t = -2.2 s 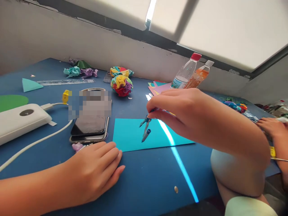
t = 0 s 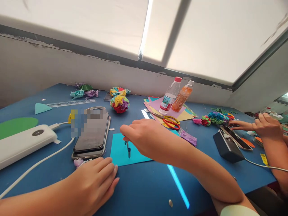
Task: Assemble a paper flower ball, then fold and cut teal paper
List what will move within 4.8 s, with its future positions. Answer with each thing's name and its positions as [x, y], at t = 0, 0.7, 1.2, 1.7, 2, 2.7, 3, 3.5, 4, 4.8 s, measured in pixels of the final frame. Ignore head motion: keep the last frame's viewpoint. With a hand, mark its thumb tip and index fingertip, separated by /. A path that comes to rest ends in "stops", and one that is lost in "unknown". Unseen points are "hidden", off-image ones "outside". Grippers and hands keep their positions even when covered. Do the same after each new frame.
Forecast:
blue and silver drawing compass: [128, 146] [124, 148] [121, 151] [117, 137] [121, 133] [116, 142] [122, 130] [117, 135] [118, 135] [131, 137]
right hand: [135, 135]/[133, 141] [131, 139]/[122, 144] [123, 140]/[117, 145] [117, 130]/[125, 133] [120, 124]/[129, 128] [114, 132]/[121, 135] [122, 120]/[132, 124] [117, 126]/[126, 129] [116, 126]/[125, 129] [133, 128]/[147, 135]

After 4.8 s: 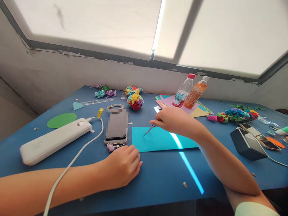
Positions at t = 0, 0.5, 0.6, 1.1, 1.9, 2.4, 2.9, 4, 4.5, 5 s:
blue and silver drawing compass: [150, 129] [149, 135] [147, 134] [151, 134] [149, 127] [148, 123] [155, 116] stops
folded teal paper sheet: [164, 139] [164, 139] [164, 139] [164, 139] [164, 139] [164, 139] [164, 139] [164, 139] [159, 128] [155, 131]
left hand: [142, 163]/[138, 163] [141, 163]/[141, 159] [141, 163]/[142, 158] [140, 162]/[142, 158] [141, 160]/[142, 158] [140, 161]/[142, 158] [139, 159]/[142, 161] [138, 158]/[140, 159] [152, 158]/[149, 160] [158, 160]/[162, 153]
right hand: [151, 121]/[163, 127] [141, 124]/[159, 128] [141, 120]/[159, 126] [146, 124]/[161, 129] [153, 123]/[154, 125] [152, 118]/[158, 120] [152, 146]/[153, 136] [203, 153]/[200, 148] [193, 117]/[194, 119] unknown

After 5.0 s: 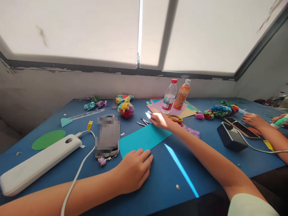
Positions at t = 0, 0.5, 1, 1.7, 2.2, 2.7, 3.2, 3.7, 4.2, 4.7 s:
blue and silver drawing compass: [143, 122] [145, 125] [155, 118] [158, 125] [148, 129] [149, 129] [148, 130] stops
folded teal paper sheet: [146, 138] [151, 144] [154, 143] [150, 142] stops
left hand: [150, 167]/[154, 159] [150, 165]/[153, 161] [150, 168]/[159, 159] [158, 162]/[161, 152] [155, 161]/[152, 160] [156, 161]/[150, 164] [156, 161]/[149, 163] [156, 161]/[149, 163] [155, 161]/[149, 163] [155, 161]/[149, 165]

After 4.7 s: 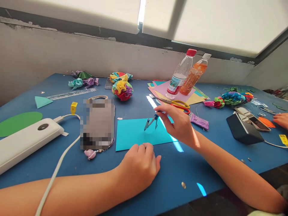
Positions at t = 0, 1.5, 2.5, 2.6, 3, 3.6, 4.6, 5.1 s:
blue and silver drawing compass: [153, 121] [152, 120] [153, 116] [155, 115] [164, 120] [157, 129] [155, 135] [168, 125]
right hand: [159, 114]/[154, 112] [159, 114]/[154, 111] [157, 105]/[157, 107] [161, 104]/[161, 107] [166, 111]/[173, 116] [158, 121]/[172, 124] [160, 127]/[173, 132] [167, 115]/[177, 116]

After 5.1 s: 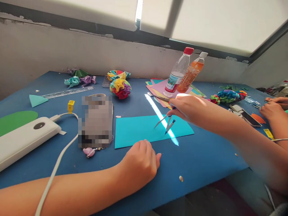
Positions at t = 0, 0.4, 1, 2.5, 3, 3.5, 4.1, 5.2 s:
blue and silver drawing compass: [166, 122] [159, 114] [154, 113] [165, 109] [182, 110] [180, 112] [178, 114] [178, 114]
left hand: [160, 153]/[150, 153] [159, 153]/[151, 151] [157, 150]/[155, 140] [157, 150]/[157, 137] stops
right hand: [166, 113]/[175, 113] [159, 107]/[162, 107] [157, 110]/[158, 112] [172, 105]/[174, 107] [196, 99]/[188, 102] unknown

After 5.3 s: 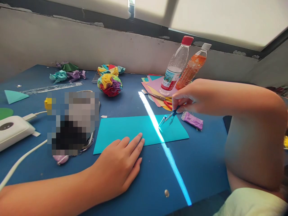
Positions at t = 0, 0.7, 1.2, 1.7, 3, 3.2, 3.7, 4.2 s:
blue and silver drawing compass: [169, 117] [168, 117] [169, 116] [168, 116] [169, 117] [169, 117] [168, 118] [176, 112]
right hand: [183, 106]/[176, 110] [182, 108]/[176, 111] [180, 107]/[175, 110] [182, 106]/[173, 110] [182, 107]/[174, 111] [183, 107]/[176, 111] [178, 106]/[172, 111] [186, 104]/[185, 107]

